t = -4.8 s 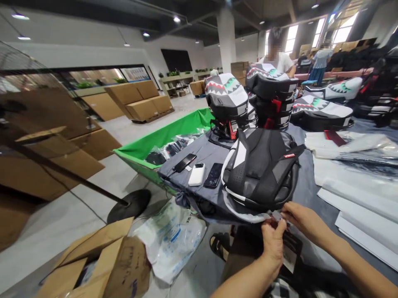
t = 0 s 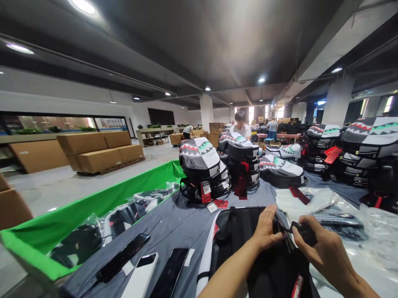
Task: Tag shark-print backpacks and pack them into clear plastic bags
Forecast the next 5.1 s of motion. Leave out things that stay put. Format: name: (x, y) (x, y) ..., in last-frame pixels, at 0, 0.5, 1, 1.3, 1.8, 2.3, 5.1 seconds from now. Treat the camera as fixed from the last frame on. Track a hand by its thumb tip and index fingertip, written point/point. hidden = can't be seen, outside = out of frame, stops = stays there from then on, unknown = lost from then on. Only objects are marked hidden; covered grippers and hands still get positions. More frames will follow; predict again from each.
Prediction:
black and white shark-print backpack: (255, 257) (261, 255) (253, 257) (250, 255) outside (258, 281) outside
left hand: (289, 237)/(284, 210) (285, 245)/(289, 238) (250, 275)/(249, 265) (240, 223)/(234, 208) (238, 239)/(238, 233) (260, 239)/(252, 219) outside/(270, 295)
right hand: (291, 228)/(294, 226) (297, 215)/(297, 211) (251, 219)/(254, 210) (255, 223)/(255, 212) (260, 244)/(258, 235) (254, 229)/(253, 224) (271, 258)/(264, 242)

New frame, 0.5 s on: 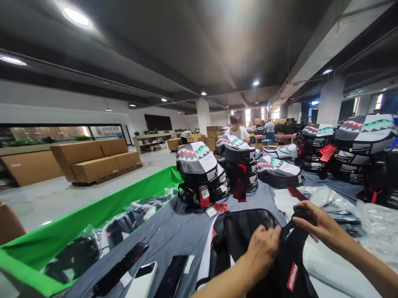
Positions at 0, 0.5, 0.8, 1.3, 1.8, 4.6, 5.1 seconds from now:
black and white shark-print backpack: (258, 257) (252, 259) (249, 257) outside (257, 283) outside (260, 281)
left hand: (282, 245)/(287, 238) (248, 277)/(247, 267) (238, 225)/(232, 211) (237, 242)/(236, 235) (258, 240)/(250, 221) outside/(270, 296) (268, 289)/(263, 257)
right hand: (292, 215)/(292, 211) (249, 221)/(252, 211) (253, 224)/(253, 214) (259, 245)/(256, 236) (253, 231)/(252, 226) (270, 259)/(263, 243) (292, 232)/(295, 235)

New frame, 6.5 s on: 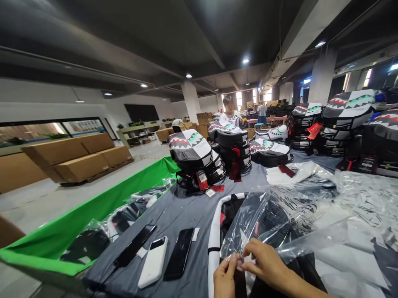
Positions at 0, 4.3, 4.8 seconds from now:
clear plastic bag: (280, 223) (252, 240) (252, 240)
left hand: (236, 250)/(240, 253) outside (305, 288)/outside
right hand: (243, 262)/(242, 254) (327, 285)/(326, 286) outside

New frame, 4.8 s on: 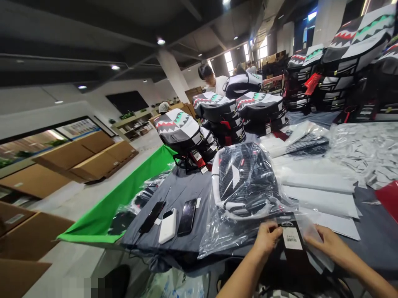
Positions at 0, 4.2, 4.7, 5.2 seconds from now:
clear plastic bag: (244, 200) (253, 199) (256, 201) (254, 197)
left hand: (286, 228)/(279, 236) (203, 243)/(206, 254) (203, 272)/(212, 266) (195, 235)/(204, 240)

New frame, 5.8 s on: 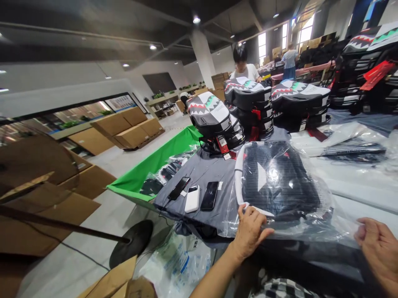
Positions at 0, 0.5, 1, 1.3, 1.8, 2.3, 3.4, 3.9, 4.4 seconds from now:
black and white shark-print backpack: (277, 180) (278, 178) (270, 178) (272, 180) (277, 180) (271, 174) (278, 178) (278, 179) (275, 177)
clear plastic bag: (283, 192) (284, 190) (274, 189) (276, 189) (280, 189) (276, 184) (281, 189) (283, 189) (278, 186)
left hand: (275, 229)/(266, 223) (269, 213)/(264, 218) (268, 210)/(262, 217) (271, 210)/(261, 217) (269, 211)/(263, 218) (266, 210)/(264, 217) (249, 209)/(248, 212) stops
right hand: (365, 223)/(361, 223) (352, 214)/(351, 216) outside outside (391, 252)/(396, 274) (290, 202)/(299, 200) unknown

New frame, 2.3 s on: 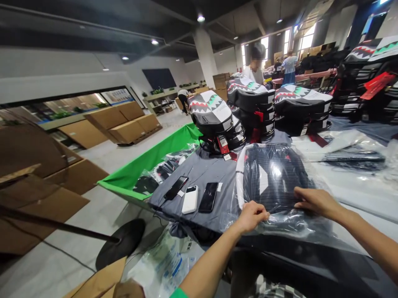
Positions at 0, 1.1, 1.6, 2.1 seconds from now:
black and white shark-print backpack: (274, 178) (280, 183) (280, 184) (277, 181)
clear plastic bag: (279, 189) (284, 193) (285, 193) (280, 190)
left hand: (268, 215)/(266, 222) (250, 213)/(249, 216) stops

